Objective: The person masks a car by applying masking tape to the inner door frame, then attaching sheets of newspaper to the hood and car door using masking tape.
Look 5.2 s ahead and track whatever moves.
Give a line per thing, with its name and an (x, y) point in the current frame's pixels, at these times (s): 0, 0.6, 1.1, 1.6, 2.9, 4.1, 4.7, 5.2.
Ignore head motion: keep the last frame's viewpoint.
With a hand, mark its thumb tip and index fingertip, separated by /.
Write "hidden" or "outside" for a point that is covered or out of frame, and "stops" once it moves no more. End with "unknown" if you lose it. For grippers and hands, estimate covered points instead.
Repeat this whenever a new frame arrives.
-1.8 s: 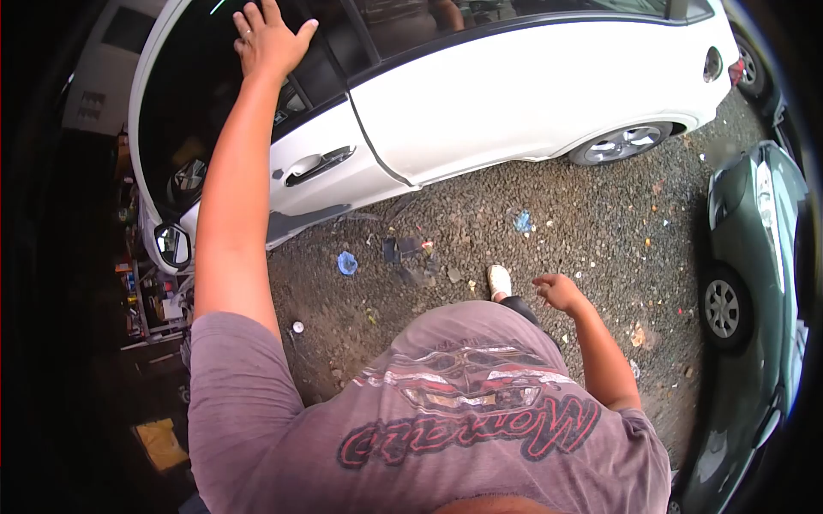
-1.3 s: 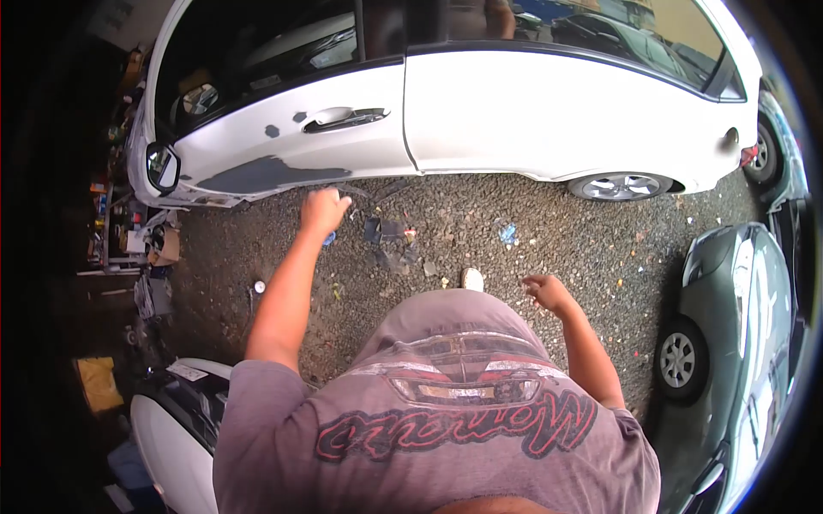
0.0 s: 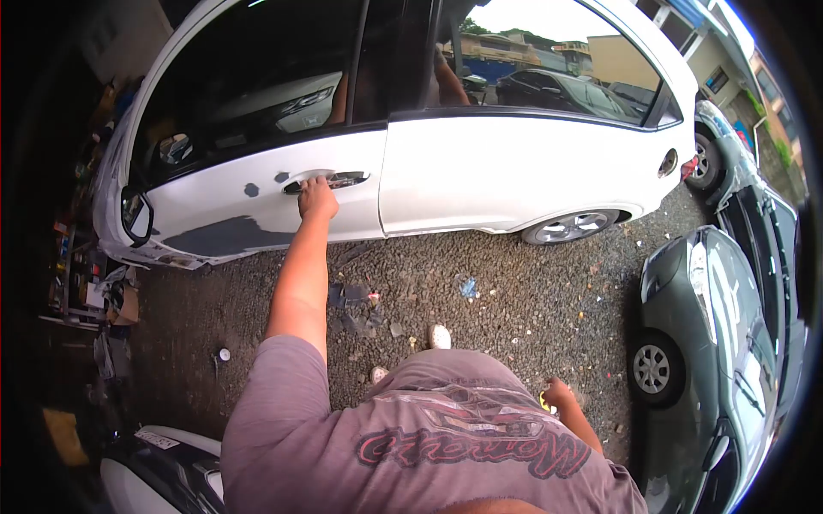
white car front door: (257, 152) (250, 202) (187, 340) (173, 370) (193, 396) (173, 411) stops
roll of masking tape: (548, 402) (534, 351) (500, 351) (491, 344) (496, 353) (359, 382) stops
left hand: (326, 195)/(320, 182) (312, 282)/(308, 274) (252, 399)/(235, 390) (213, 454)/(203, 453) (234, 472)/(233, 474) (330, 383)/(338, 367) (329, 382)/(336, 377) (332, 378)/(337, 375)
right hand: (543, 395)/(547, 380) (530, 342)/(537, 333) (502, 343)/(497, 340) (490, 338)/(483, 334) (494, 345)/(485, 341) (345, 369)/(337, 358) stops

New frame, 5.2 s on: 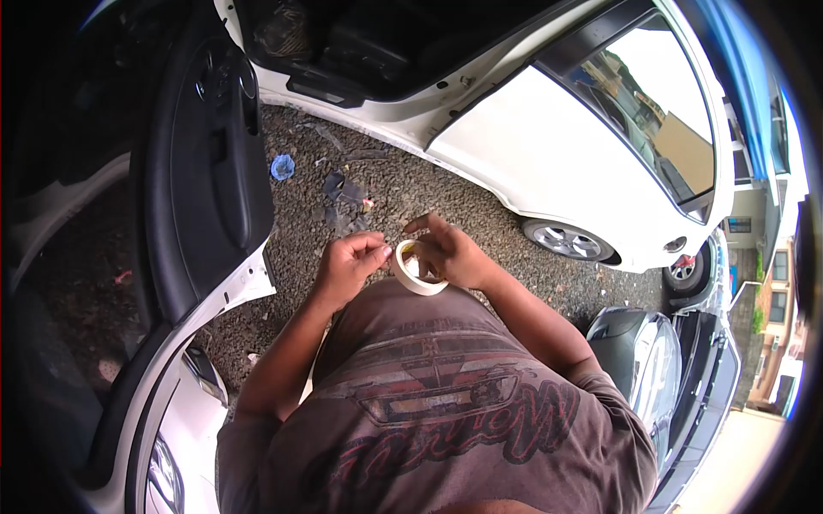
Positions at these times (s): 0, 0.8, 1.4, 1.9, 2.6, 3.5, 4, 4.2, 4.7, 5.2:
roll of masking tape: (420, 266) (427, 258) (428, 256) (423, 256) (426, 261) (407, 252) (404, 250) (404, 251) (408, 251) (412, 253)
left hand: (386, 252)/(387, 251) (392, 252)/(393, 242) (394, 255)/(393, 241) (378, 235)/(381, 231) (387, 248)/(386, 244) (370, 251)/(368, 246) (364, 249)/(363, 243) stops
right hand: (418, 250)/(410, 234) (427, 234)/(419, 218) (429, 232)/(420, 214) (426, 232)/(415, 217) (423, 242)/(412, 228) (423, 270)/(422, 269) (421, 270)/(417, 266) (422, 268)/(419, 266) (427, 267)/(426, 266) (435, 266)/(433, 266)

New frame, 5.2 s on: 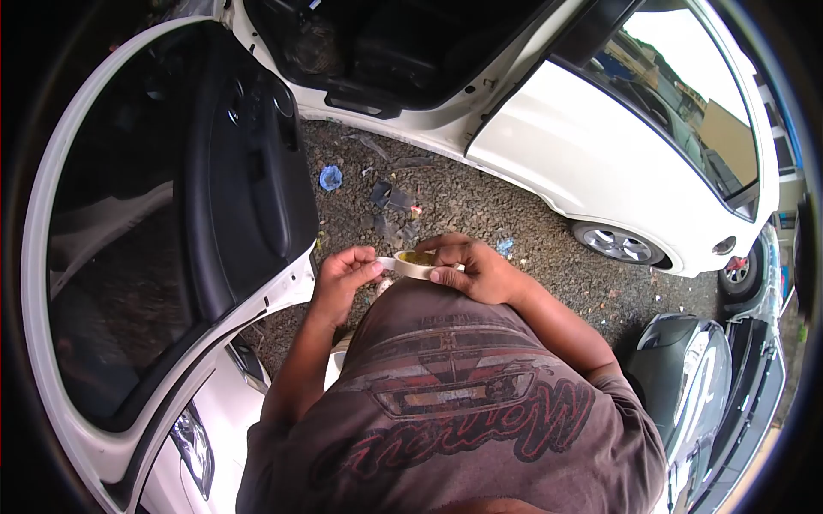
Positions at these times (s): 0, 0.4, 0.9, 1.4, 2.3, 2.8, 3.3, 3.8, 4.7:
white car front door: (195, 218) (195, 218) (195, 210) (210, 201) (305, 137) (388, 66) (415, 51) (408, 37) (409, 21)
roll of masking tape: (418, 263) (430, 260) (446, 250) (474, 247) (511, 248) (537, 257) (543, 262) (551, 268) (555, 254)
left hand: (375, 265)/(375, 257) (322, 305)/(323, 304) (231, 346)/(215, 342) (234, 354)/(218, 346) (388, 268)/(370, 256) (476, 165)/(460, 123) (505, 118)/(497, 78) (523, 107)/(515, 58) (474, 99)/(468, 76)
right hand: (433, 277)/(434, 276) (448, 270)/(454, 272) (462, 260)/(466, 263) (489, 253)/(487, 255) (520, 256)/(516, 256) (546, 264)/(540, 261) (551, 267)/(545, 265) (555, 274)/(552, 272) (558, 261)/(558, 265)

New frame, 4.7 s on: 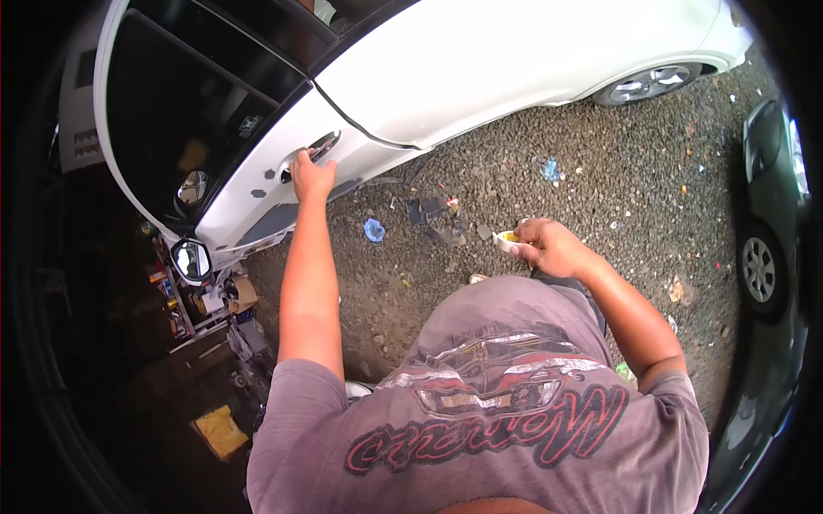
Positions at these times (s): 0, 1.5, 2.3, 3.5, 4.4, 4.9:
white car front door: (251, 148) (248, 165) (248, 165) (248, 165) (248, 165) (255, 155)
roll of masking tape: (513, 242) (477, 273) (485, 268) (427, 343) (456, 152) (489, 138)
left hand: (331, 162)/(309, 151) (429, 321)/(425, 326) (438, 329)/(435, 332) (413, 346)/(417, 339) (374, 173)/(377, 169) (302, 151)/(312, 150)
right hand: (519, 249)/(527, 249) (482, 278)/(487, 269) (487, 276)/(487, 262) (427, 357)/(434, 346) (454, 154)/(463, 146) (493, 132)/(507, 127)

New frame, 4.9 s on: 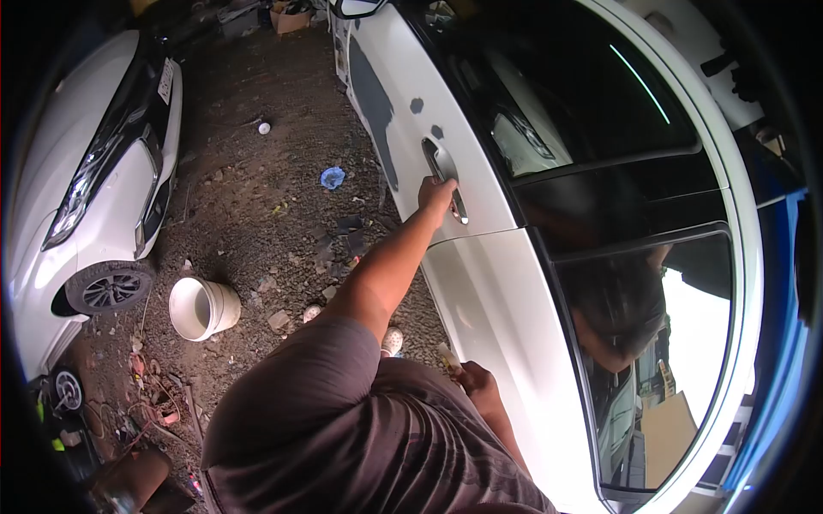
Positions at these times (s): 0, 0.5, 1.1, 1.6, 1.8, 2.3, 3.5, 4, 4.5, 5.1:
white car front door: (457, 109) (427, 104) (388, 94) (370, 101) (390, 122) (391, 135) (384, 136) (388, 136) (402, 132) (372, 117)
roll of masking tape: (451, 365) (415, 350) (390, 305) hidden hidden hidden hidden hidden hidden hidden
left hand: (454, 179)/(452, 187) (404, 184)/(398, 190) (333, 189)/(328, 203) (341, 262)/(331, 244) (348, 263)/(340, 240) (335, 203)/(335, 219) (370, 292)/(366, 257) (355, 277)/(332, 251) (344, 296)/(331, 282) (337, 325)/(325, 283)
right hand: (457, 372)/(459, 377) (418, 355)/(427, 360) (400, 309)/(399, 311) (431, 215)/(421, 196) (434, 224)/(430, 204) (433, 242)/(444, 206) (409, 219)/(414, 199) (410, 215)/(412, 201) (484, 215)/(474, 188) (435, 193)/(441, 188)

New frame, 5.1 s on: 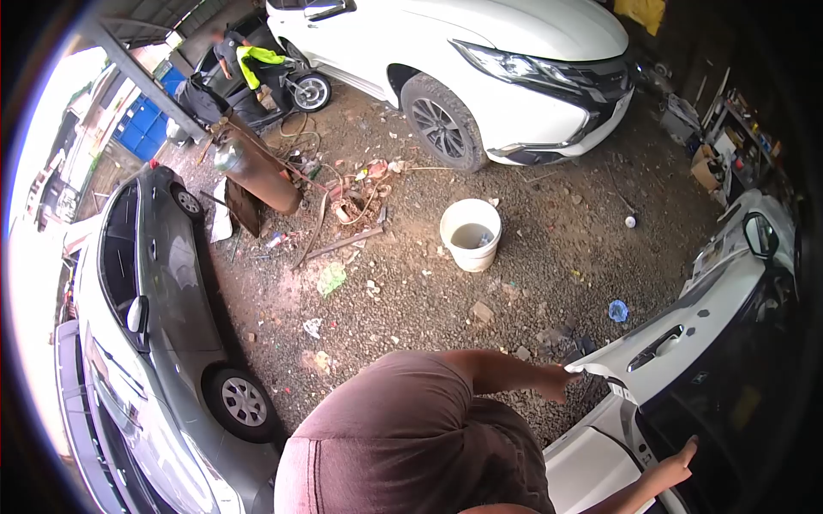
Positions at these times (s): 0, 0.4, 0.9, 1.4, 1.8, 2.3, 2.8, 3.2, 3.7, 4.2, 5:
white car front door: (707, 347) (709, 350) (705, 355) (705, 359) (705, 360) (708, 371) (711, 395) (711, 395) (711, 395) (711, 395) (730, 408)
roll of masking tape: hidden hidden hidden hidden hidden hidden (593, 471) (555, 512) outside (543, 511) (506, 466)
left hand: (556, 400)/(584, 375) (588, 441)/(630, 407) (587, 416)/(613, 376) (569, 412)/(590, 384) (556, 412)/(568, 392) (553, 408)/(564, 395) (552, 422)/(560, 406) (590, 476)/(613, 461) (617, 507)/(654, 493) (637, 458)/(657, 453) (670, 472)/(715, 468)
right hand: (699, 439)/(694, 437) (698, 436)/(698, 432) (696, 435)/(700, 429) (695, 435)/(696, 428) (696, 436)/(701, 429) (692, 434)/(687, 433) (578, 476)/(605, 472) (545, 513)/(562, 506) outside (546, 513)/(561, 512) (502, 460)/(507, 476)

